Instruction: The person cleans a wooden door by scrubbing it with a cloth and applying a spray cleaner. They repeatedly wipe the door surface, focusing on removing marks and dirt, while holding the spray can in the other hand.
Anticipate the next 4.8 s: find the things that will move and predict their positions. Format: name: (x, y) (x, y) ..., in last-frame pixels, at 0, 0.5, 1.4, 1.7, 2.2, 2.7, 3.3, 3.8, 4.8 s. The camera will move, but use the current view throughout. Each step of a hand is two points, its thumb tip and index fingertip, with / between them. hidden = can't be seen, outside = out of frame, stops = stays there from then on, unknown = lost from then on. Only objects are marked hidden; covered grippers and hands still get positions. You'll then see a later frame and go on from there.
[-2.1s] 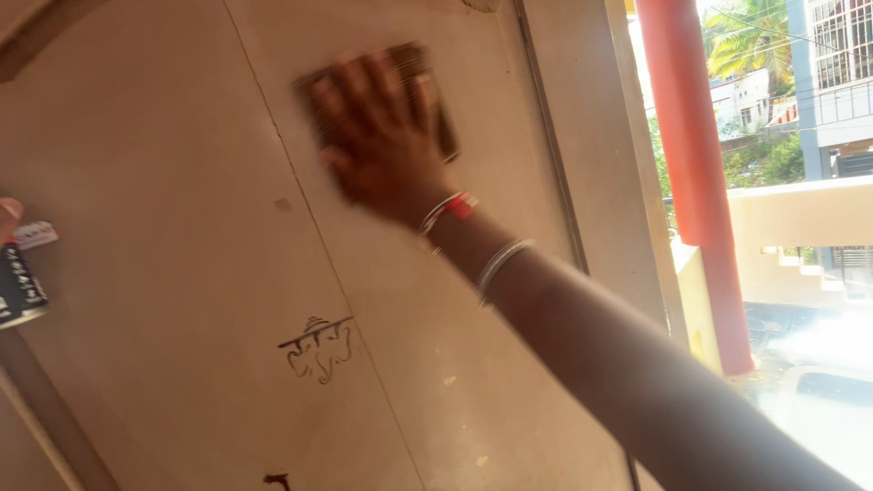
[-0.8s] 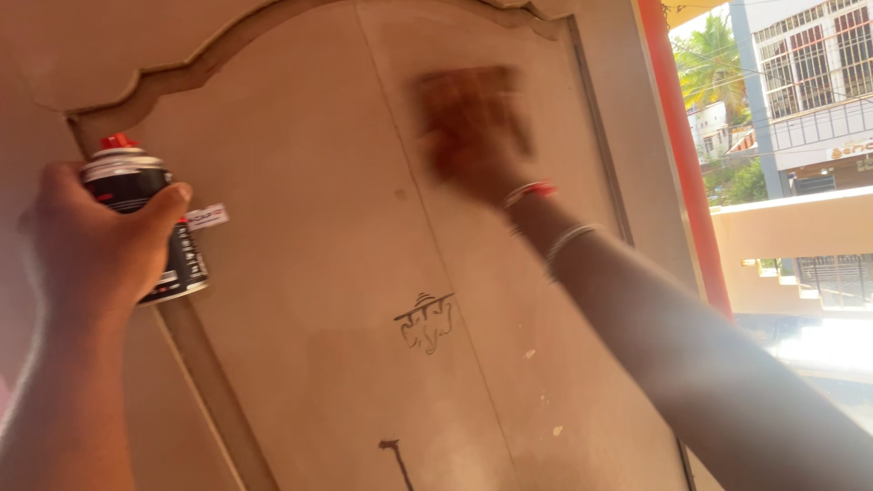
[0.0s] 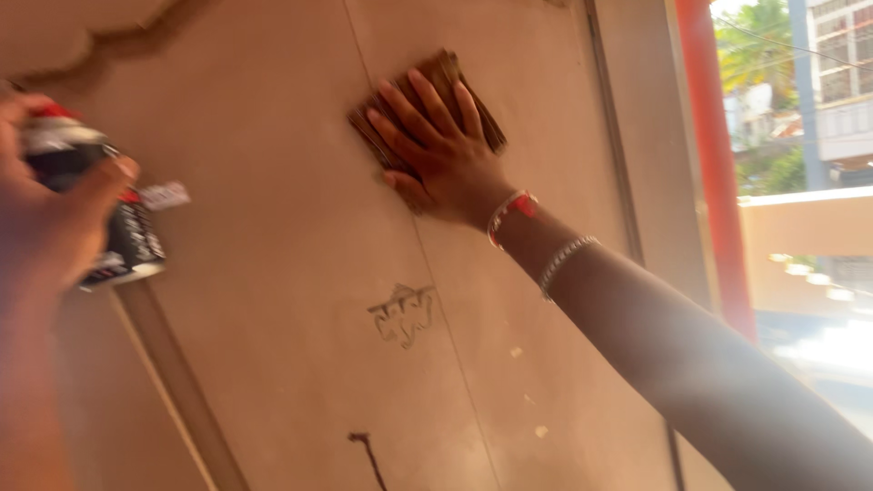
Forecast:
brown folded cloth: (427, 123) (457, 53) (433, 100) (538, 97) (417, 115) (417, 125) (394, 122) (531, 82) (537, 90)
black spray can with red nozzle: (90, 199) (98, 202) (97, 203) (93, 205) (93, 209) (91, 205) (96, 208) (92, 208) (75, 91)
left hand: (123, 176)/(69, 136) (125, 172)/(46, 117) (124, 170)/(45, 111) (125, 175)/(32, 102) (128, 182)/outside (132, 178)/(20, 87) (128, 176)/(40, 103) (127, 176)/(25, 96) (92, 62)/outside
right hand: (411, 157)/(398, 104) (411, 60)/(412, 13) (401, 130)/(403, 65) (498, 108)/(507, 65) (388, 148)/(364, 101) (402, 154)/(384, 110) (375, 153)/(366, 97) (480, 86)/(502, 34) (488, 98)/(507, 44)

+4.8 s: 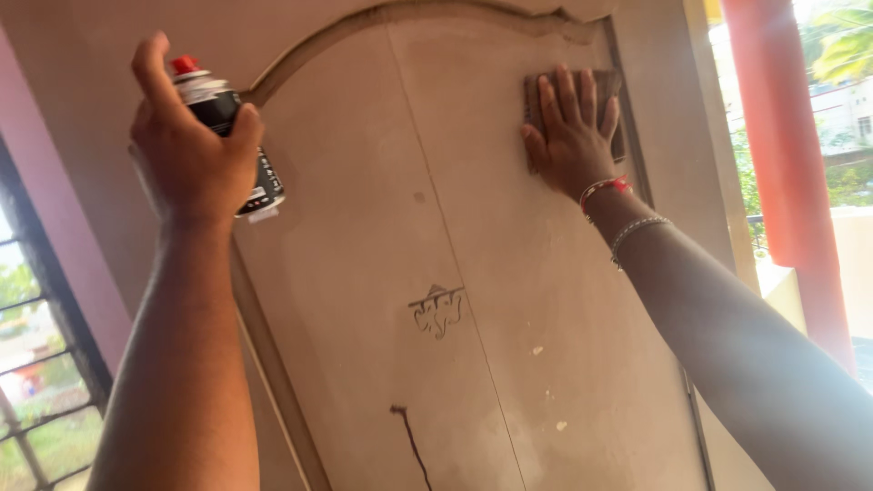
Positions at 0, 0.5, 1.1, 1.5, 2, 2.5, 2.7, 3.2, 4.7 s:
brown folded cloth: (574, 119) (515, 160) (590, 192) (523, 243) (509, 194) (557, 156) (514, 197) (517, 214) (555, 178)
black spray can with red nozzle: (226, 140) (285, 226) (338, 284) (327, 275) stops
left hand: (236, 119)/(160, 47) (298, 203)/(222, 164) (343, 266)/(305, 221) (327, 257)/(297, 214) (323, 252)/(285, 211) (328, 256)/(289, 214) (326, 255)/(289, 215) (326, 252)/(292, 212) (331, 256)/(296, 219)
right hand: (527, 127)/(548, 79) (480, 196)/(477, 147) (566, 233)/(550, 193) (505, 280)/(477, 252) (495, 226)/(472, 184) (521, 174)/(524, 124) (486, 230)/(477, 184) (488, 246)/(481, 201) (516, 204)/(521, 155)

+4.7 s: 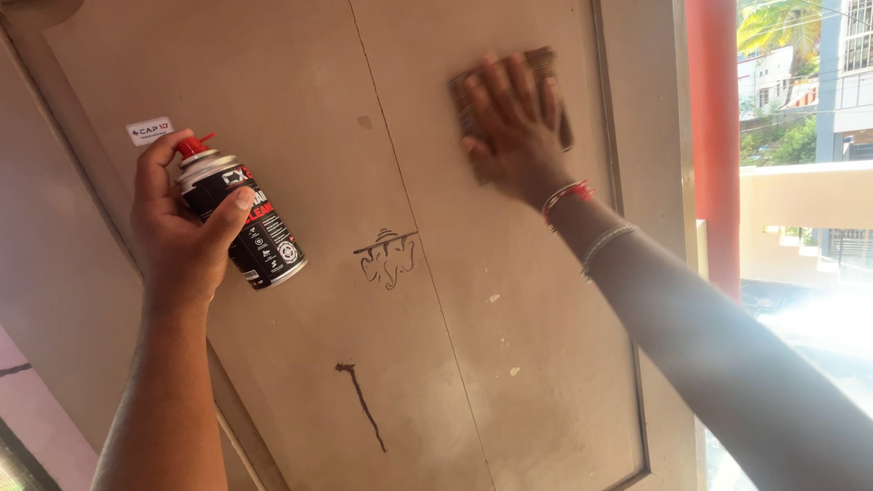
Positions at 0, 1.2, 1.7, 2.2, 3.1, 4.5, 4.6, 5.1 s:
brown folded cloth: (511, 109) (485, 54) (547, 57) (443, 132) (549, 108) (555, 68) (516, 50) (345, 78)
black spray can with red nozzle: (240, 214) (248, 217) (251, 220) (248, 223) (255, 228) (250, 224) stops
left hand: (247, 192)/(194, 142) (256, 196)/(192, 141) (258, 198)/(196, 140) (254, 203)/(196, 145) (258, 207)/(205, 153) (259, 204)/(198, 147) (257, 203)/(198, 146) (253, 200)/(196, 146)
right hand: (468, 138)/(475, 81) (426, 74)/(444, 9) (503, 80)/(499, 15) (410, 179)/(388, 128) (504, 123)/(513, 64) (509, 83)/(521, 23) (460, 68)/outside (310, 124)/(276, 55)

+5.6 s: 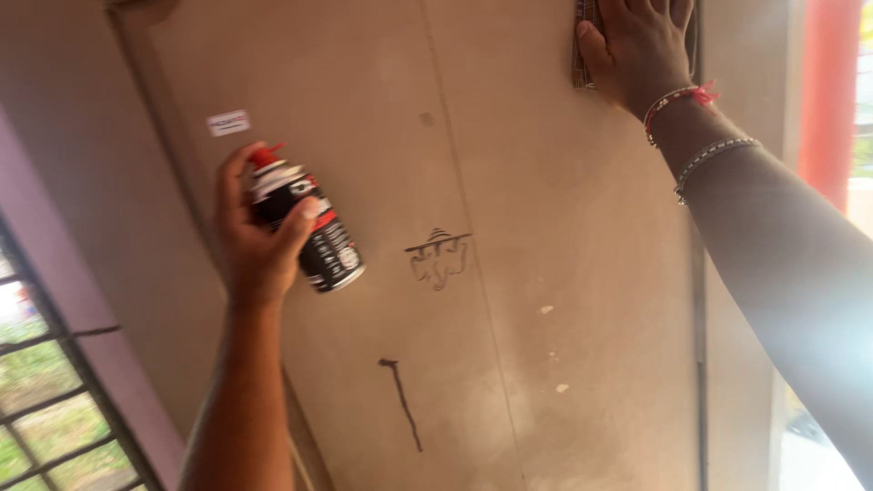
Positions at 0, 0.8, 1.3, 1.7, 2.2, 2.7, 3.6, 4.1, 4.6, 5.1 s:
brown folded cloth: (511, 116) (656, 174) (618, 130) (557, 98) (566, 107) (583, 130) (634, 326) (635, 315) (567, 126) (574, 184)
black spray can with red nozzle: (307, 221) (306, 225) (305, 229) (308, 230) (309, 230) (308, 229) (304, 228) (307, 232) (310, 233) (318, 285)
left hand: (310, 201)/(261, 147) (307, 212)/(262, 162) (310, 213)/(265, 163) (312, 212)/(265, 163) (316, 213)/(268, 163) (315, 214)/(269, 163) (308, 224)/(265, 176) (314, 223)/(266, 169) (322, 219)/(271, 166) (326, 275)/(279, 226)

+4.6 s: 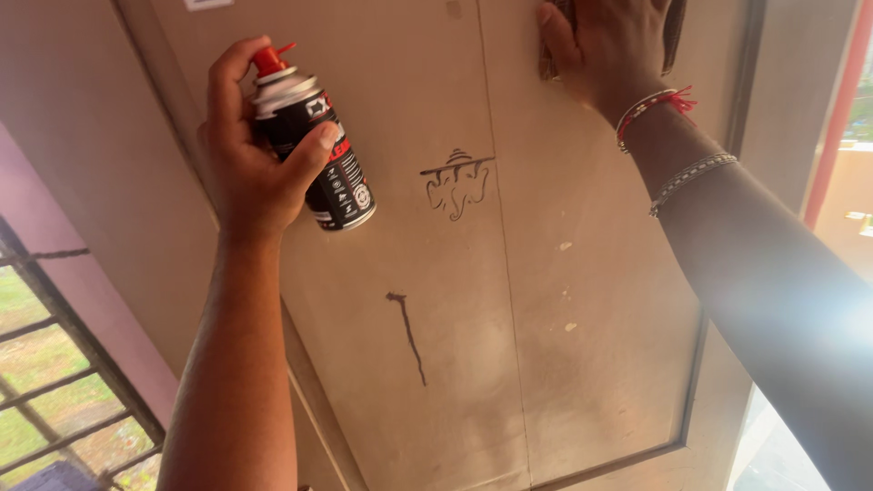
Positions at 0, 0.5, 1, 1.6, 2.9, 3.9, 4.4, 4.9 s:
brown folded cloth: (611, 33) (612, 103) (616, 182) (619, 264) (628, 331) (580, 29) (582, 23) (559, 9)
black spray can with red nozzle: (314, 142) (322, 205) (348, 300) (356, 332) (371, 377) (222, 70) (231, 78) (235, 73)
left hand: (328, 125)/(265, 50) (331, 195)/(276, 132) (359, 290)/(314, 228) (366, 323)/(325, 266) (374, 362)/(329, 312) (244, 30)/outside (258, 43)/outside (259, 32)/outside
right hand: (546, 13)/(561, 15) (561, 111)/(572, 58) (556, 199)/(579, 137) (564, 280)/(584, 230) (580, 343)/(598, 297) (535, 67)/outside (531, 52)/outside (507, 46)/outside

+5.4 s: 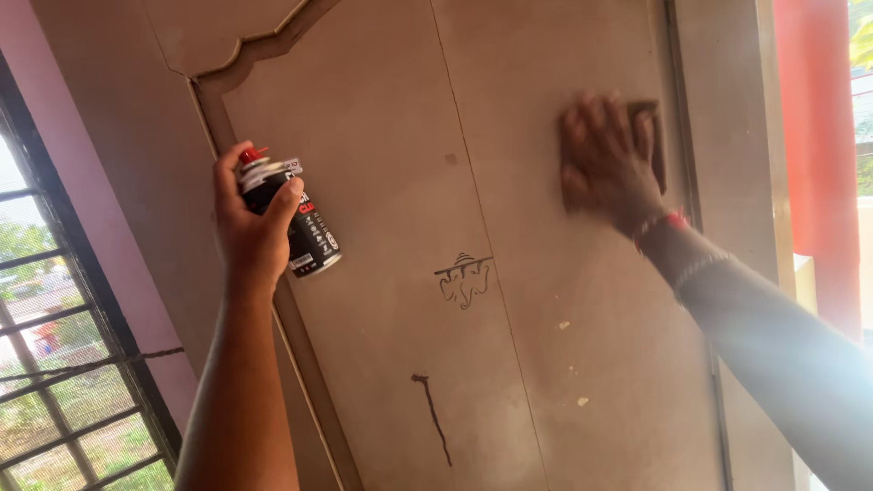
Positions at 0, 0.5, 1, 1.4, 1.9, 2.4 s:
brown folded cloth: (612, 153) (614, 144) (595, 126) (577, 124) (583, 131) (485, 123)
left hand: (298, 183)/(251, 144) (306, 191)/(260, 152) (310, 190)/(262, 153) (312, 187)/(264, 149) (309, 183)/(270, 149) (317, 181)/(261, 145)
right hand: (562, 174)/(566, 116) (564, 160)/(574, 102) (541, 142)/(553, 82) (528, 150)/(535, 90) (543, 160)/(541, 98) (476, 126)/(480, 115)

